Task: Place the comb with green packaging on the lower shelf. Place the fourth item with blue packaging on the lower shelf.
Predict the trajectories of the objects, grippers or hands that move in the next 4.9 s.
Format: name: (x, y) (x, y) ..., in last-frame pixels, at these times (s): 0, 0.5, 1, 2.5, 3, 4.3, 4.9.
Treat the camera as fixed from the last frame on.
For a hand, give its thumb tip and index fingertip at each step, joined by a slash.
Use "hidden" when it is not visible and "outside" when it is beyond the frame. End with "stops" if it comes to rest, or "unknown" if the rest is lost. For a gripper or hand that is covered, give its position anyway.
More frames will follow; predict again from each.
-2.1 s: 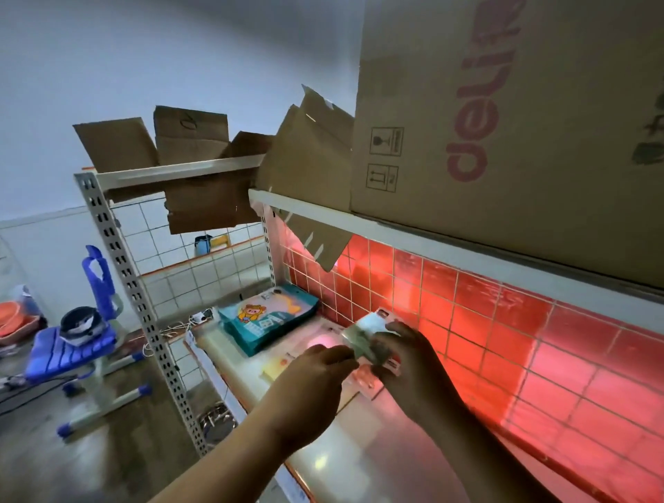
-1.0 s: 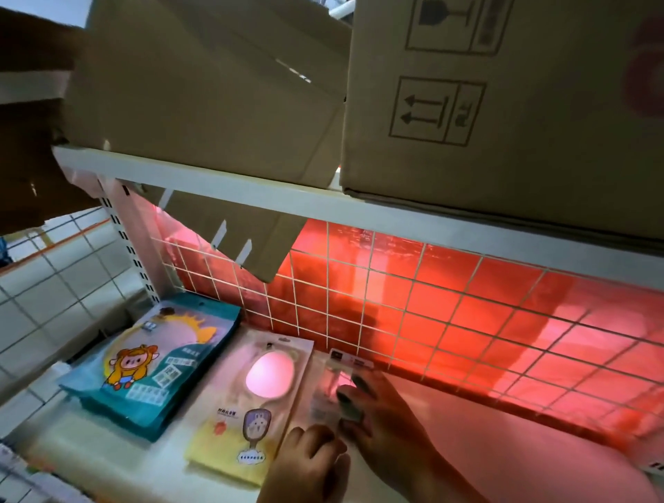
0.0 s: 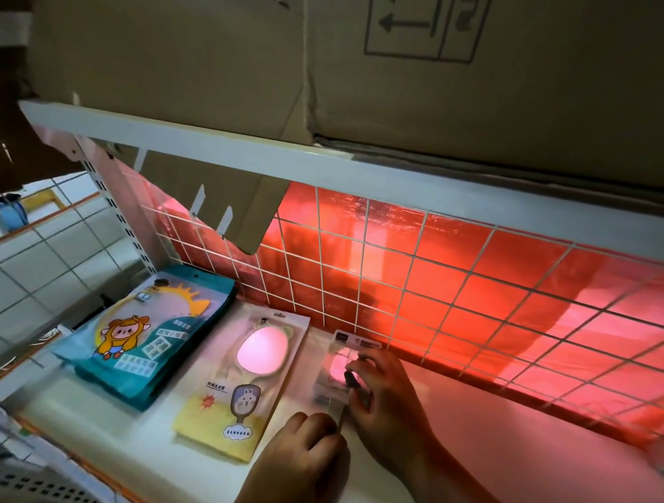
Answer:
left hand: (344, 450)/(337, 453) (345, 453)/(336, 456) (348, 459)/(339, 455) (266, 410)/(266, 365) (260, 405)/(250, 358) (353, 449)/(348, 406) (368, 439)/(370, 387)
right hand: (353, 393)/(344, 373) (355, 390)/(351, 374) (355, 386)/(350, 370) (358, 388)/(354, 374) (355, 388)/(350, 371) (358, 383)/(353, 367) (404, 424)/(411, 393)

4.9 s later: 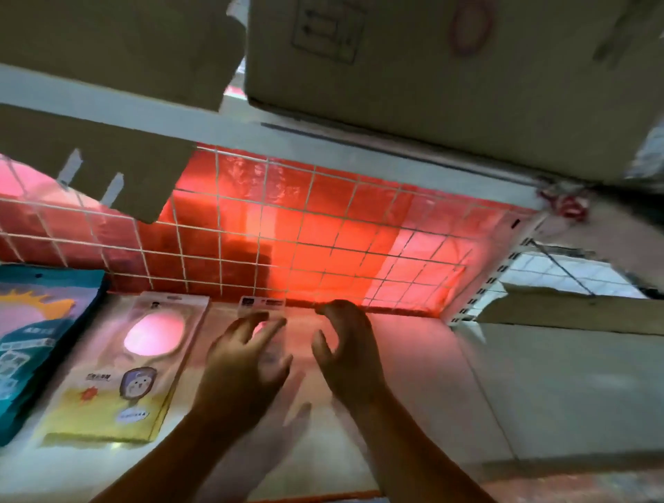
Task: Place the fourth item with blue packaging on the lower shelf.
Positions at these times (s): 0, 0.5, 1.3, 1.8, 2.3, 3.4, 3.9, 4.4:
left hand: (292, 355)/(284, 322) outside unknown
right hand: (317, 335)/(316, 314) outside unknown

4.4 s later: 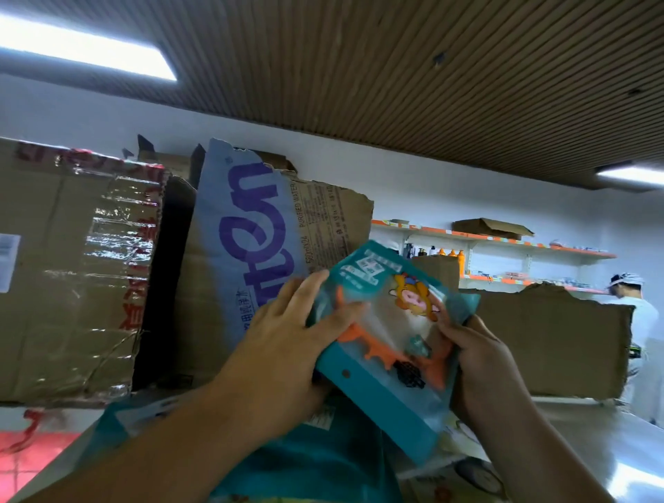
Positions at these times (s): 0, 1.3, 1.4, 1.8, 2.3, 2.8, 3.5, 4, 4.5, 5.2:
teal pouch with orange round mirror: (389, 342) (374, 351) (380, 355) (53, 396) hidden hidden hidden outside outside outside
left hand: (339, 380)/(369, 300) (337, 362)/(364, 323) unknown
right hand: (433, 322)/(428, 297) (380, 356)/(373, 314) (396, 356)/(387, 302) unknown

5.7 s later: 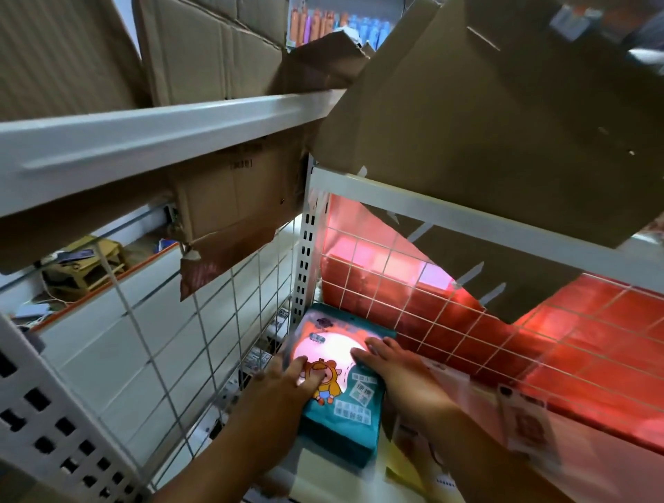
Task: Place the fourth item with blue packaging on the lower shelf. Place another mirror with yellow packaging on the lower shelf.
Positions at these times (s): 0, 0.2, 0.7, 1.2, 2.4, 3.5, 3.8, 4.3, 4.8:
left hand: (304, 403)/(325, 359) (304, 404)/(326, 360) (363, 350)/(359, 319) (493, 394)/(533, 358) unknown
right hand: (380, 377)/(353, 341) (378, 379)/(352, 343) (381, 363)/(372, 330) (562, 417)/(542, 360) unknown

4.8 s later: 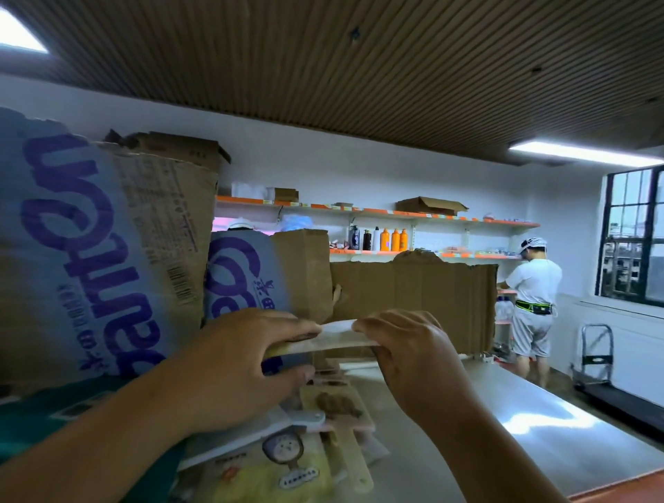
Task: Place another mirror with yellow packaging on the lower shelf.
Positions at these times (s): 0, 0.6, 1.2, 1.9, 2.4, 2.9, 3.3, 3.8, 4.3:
hand mirror in yellow packaging: (324, 337) (316, 344) (335, 330) outside hidden hidden hidden hidden hidden
left hand: (317, 365)/(327, 319) (301, 343)/(314, 315) (317, 360)/(331, 304) outside unknown
right hand: (375, 338)/(356, 331) (377, 339)/(354, 321) (407, 326)/(383, 299) (72, 317)/(63, 280) unknown

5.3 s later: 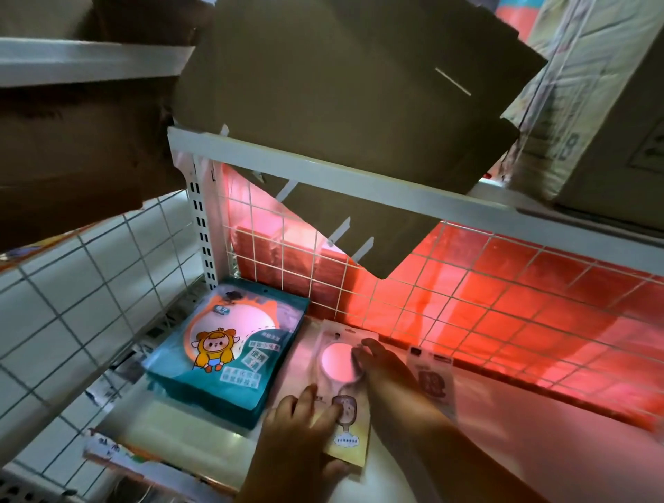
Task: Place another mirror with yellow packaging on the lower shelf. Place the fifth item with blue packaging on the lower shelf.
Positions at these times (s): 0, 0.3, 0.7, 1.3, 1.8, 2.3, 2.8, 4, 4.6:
hand mirror in yellow packaging: (342, 392) (344, 391) (342, 392) (343, 393) (355, 401) (355, 401) hidden hidden hidden
left hand: (357, 489)/(338, 415) (352, 492)/(331, 428) (357, 486)/(331, 428) (356, 483)/(338, 411) (375, 398)/(369, 344) (663, 410)/(639, 328) unknown
right hand: (351, 353)/(355, 344) (358, 351)/(358, 345) (357, 366)/(357, 352) (370, 398)/(356, 361) (382, 360)/(383, 332) (609, 367)/(602, 314) unknown

